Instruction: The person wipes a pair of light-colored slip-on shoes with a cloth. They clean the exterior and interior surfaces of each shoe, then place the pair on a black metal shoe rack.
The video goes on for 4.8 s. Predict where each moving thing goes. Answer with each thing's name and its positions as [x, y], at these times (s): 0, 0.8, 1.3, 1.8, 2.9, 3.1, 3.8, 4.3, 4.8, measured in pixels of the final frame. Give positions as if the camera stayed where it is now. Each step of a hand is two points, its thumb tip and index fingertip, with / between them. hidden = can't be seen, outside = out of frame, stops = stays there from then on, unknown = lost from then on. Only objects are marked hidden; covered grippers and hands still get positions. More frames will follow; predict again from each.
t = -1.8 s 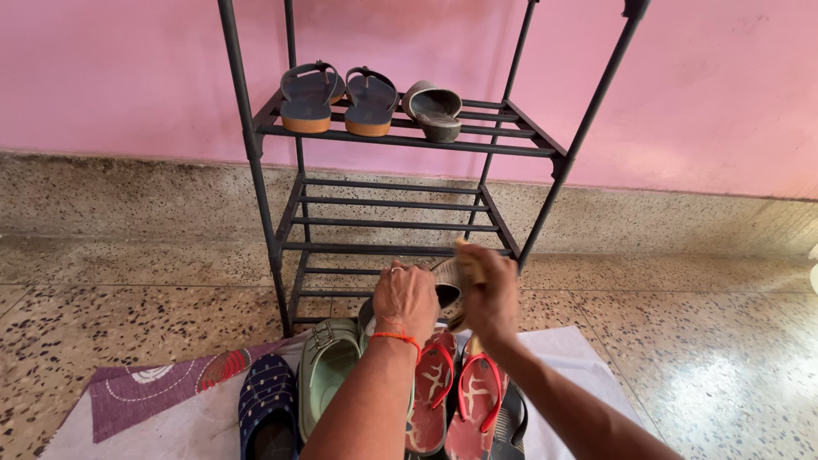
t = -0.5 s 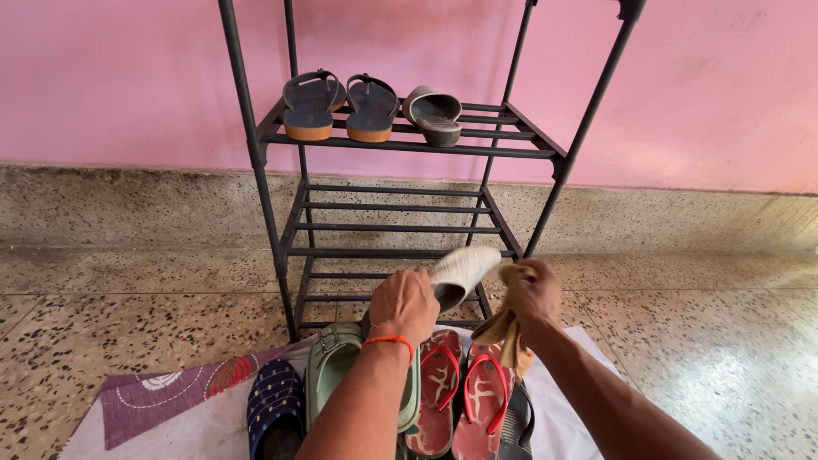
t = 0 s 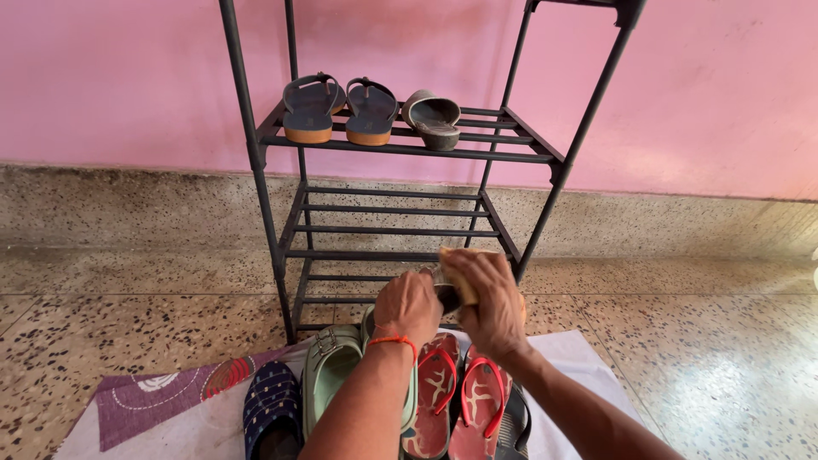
light grey striped slip-on shoe: [444, 290] [443, 284] [450, 281] [444, 291] [447, 321] [438, 335] [419, 357] [417, 358] [412, 353]
yellow-tan cleaning cloth: [465, 277] [463, 266] [526, 279] [476, 270] [499, 330] [487, 315] [447, 314] stops
left hand: [429, 288]/[428, 297] [422, 285]/[423, 287] [431, 278]/[423, 285] [427, 295]/[421, 297] [425, 321]/[432, 286] [419, 325]/[423, 296] [404, 353]/[401, 317] stops
right hand: [459, 279]/[448, 261] [470, 274]/[452, 247] [538, 243]/[539, 236] [480, 273]/[465, 248] [499, 307]/[504, 290] [499, 301]/[494, 276] [454, 327]/[437, 301] [443, 320]/[429, 301] [447, 321]/[431, 298]

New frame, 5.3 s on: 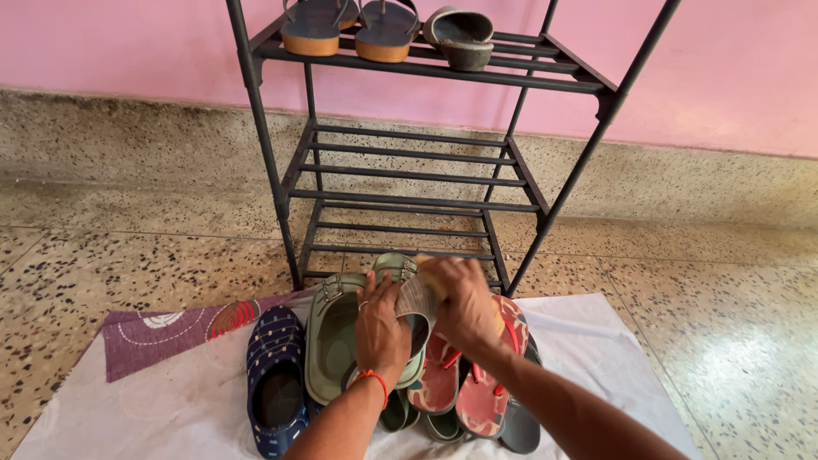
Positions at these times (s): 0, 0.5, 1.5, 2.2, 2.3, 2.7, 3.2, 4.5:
light grey striped slip-on shoe: [409, 319] [399, 295] [400, 306] [395, 305] [389, 302] [384, 282] [392, 292] [379, 280]
yellow-tan cleaning cloth: [433, 276] [455, 244] [430, 264] [449, 273] [449, 281] [439, 274] [461, 256] [415, 220]
left hand: [394, 315]/[400, 285] [376, 293]/[375, 259] [387, 294]/[387, 260] [375, 304]/[390, 265] [368, 298]/[380, 256] [363, 270]/[369, 232] [388, 269]/[380, 218] [368, 267]/[361, 226]
right hand: [442, 291]/[424, 272] [456, 245]/[453, 219] [437, 269]/[414, 245] [447, 255]/[446, 236] [449, 255]/[451, 239] [423, 226]/[441, 213] [436, 203]/[437, 196] [393, 242]/[378, 227]

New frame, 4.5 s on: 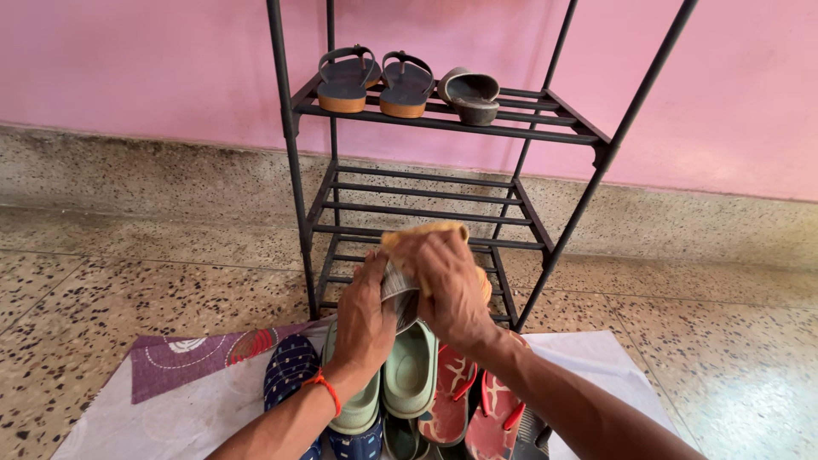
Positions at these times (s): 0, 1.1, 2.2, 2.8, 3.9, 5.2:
light grey striped slip-on shoe: [399, 296] [396, 319] [399, 304] [398, 300] [405, 316] [417, 312]
yellow-tan cleaning cloth: [432, 245] [410, 275] [406, 254] [406, 254] [420, 250] [486, 247]
left hand: [389, 285]/[384, 249] [393, 301]/[407, 287] [393, 284]/[398, 269] [394, 291]/[389, 253] [395, 290]/[411, 260] [404, 283]/[403, 262]
right hand: [413, 263]/[401, 251] [418, 304]/[397, 289] [416, 276]/[402, 270] [419, 271]/[409, 258] [414, 271]/[410, 236] [490, 216]/[493, 215]

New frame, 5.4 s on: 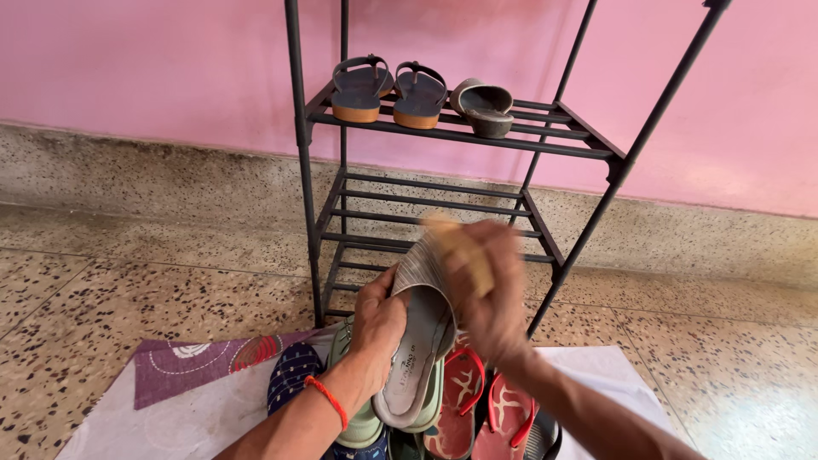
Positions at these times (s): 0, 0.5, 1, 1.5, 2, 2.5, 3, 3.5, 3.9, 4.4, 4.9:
light grey striped slip-on shoe: [421, 319] [426, 329] [421, 329] [418, 324] [423, 330] [414, 336] [405, 300] [398, 291] [400, 307] [360, 362] [358, 365]
yellow-tan cleaning cloth: [463, 253] [487, 255] [441, 265] [459, 261] [486, 269] [439, 277] [462, 296] [415, 318] [413, 350] [411, 380] [392, 377]
left hand: [404, 296]/[420, 267] [418, 306]/[415, 276] [416, 302]/[419, 264] [401, 304]/[421, 269] [414, 302]/[412, 275] [416, 301]/[431, 271] [388, 279]/[367, 226] [386, 283]/[377, 226] [396, 297]/[384, 244] [350, 350]/[329, 307] [346, 344]/[349, 296]
right hand: [455, 260]/[456, 238] [487, 226]/[492, 220] [430, 262]/[423, 244] [462, 268]/[452, 252] [481, 241]/[480, 234] [428, 280]/[424, 254] [466, 271]/[477, 258] [414, 378]/[399, 311] [402, 355]/[401, 303] [372, 404]/[356, 360] [368, 405]/[347, 372]

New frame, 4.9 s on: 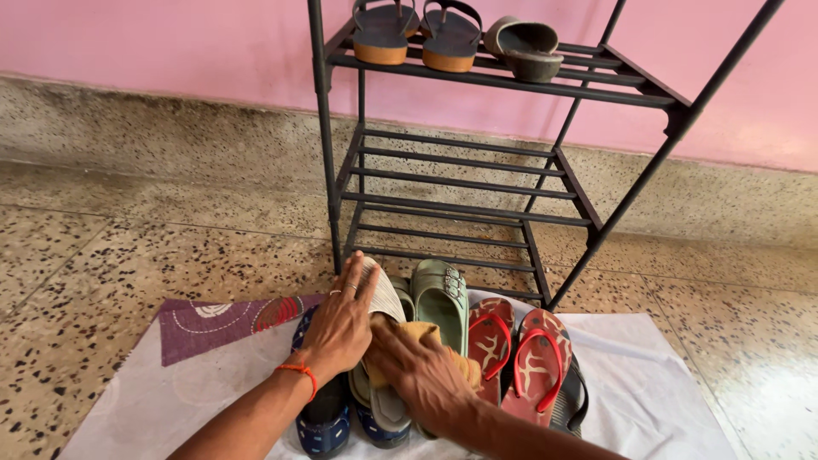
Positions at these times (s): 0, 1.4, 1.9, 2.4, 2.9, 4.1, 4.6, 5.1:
light grey striped slip-on shoe: [382, 335] [388, 344] [386, 343] [386, 343] [387, 343] [403, 305] [403, 323] [421, 326]
yellow-tan cleaning cloth: [419, 348] [436, 349] [415, 415] [391, 393] [381, 372] [432, 336] [444, 277] [465, 249]
left hand: [369, 312]/[372, 263] [365, 310]/[381, 264] [362, 318]/[386, 268] [362, 321]/[385, 270] [366, 317]/[385, 271] [392, 274]/[411, 204] [392, 273]/[417, 208] [408, 280]/[430, 218]
right hand: [394, 376]/[371, 342] [405, 371]/[374, 350] [397, 447]/[383, 443] [387, 432]/[366, 378] [396, 397]/[370, 346] [459, 375]/[416, 333] [463, 319]/[429, 290] [487, 275]/[453, 247]

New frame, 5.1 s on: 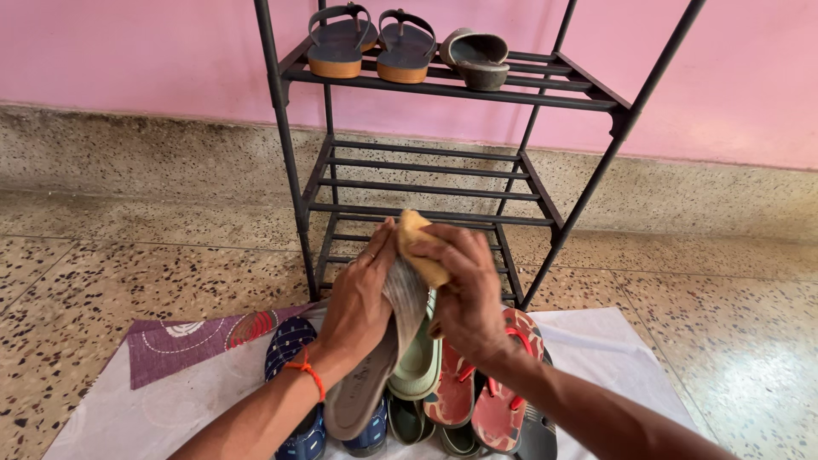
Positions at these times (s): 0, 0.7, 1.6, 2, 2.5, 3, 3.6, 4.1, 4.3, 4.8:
light grey striped slip-on shoe: [386, 330] [393, 314] [456, 233] [481, 279] [445, 306] [439, 307] [419, 310] [443, 305] [429, 305] [433, 284]
yellow-tan cleaning cloth: [423, 253] [455, 292] [517, 235] [518, 249] [482, 219] [458, 262] [455, 287] [464, 233] [452, 256] [484, 229]
left hand: [372, 285]/[392, 224] [363, 284]/[404, 225] [429, 222]/[412, 201] [464, 243]/[476, 186] [420, 252]/[425, 205] [416, 242]/[411, 222] [413, 247]/[390, 208] [423, 236]/[422, 216] [400, 229]/[404, 223] [406, 234]/[409, 192]
right hand: [445, 277]/[411, 251] [443, 260]/[449, 243] [506, 191]/[512, 184] [501, 220]/[497, 218] [466, 201]/[469, 173] [452, 262]/[431, 242] [469, 301]/[437, 275] [452, 229]/[428, 198] [447, 264]/[423, 242] [483, 218]/[480, 186]

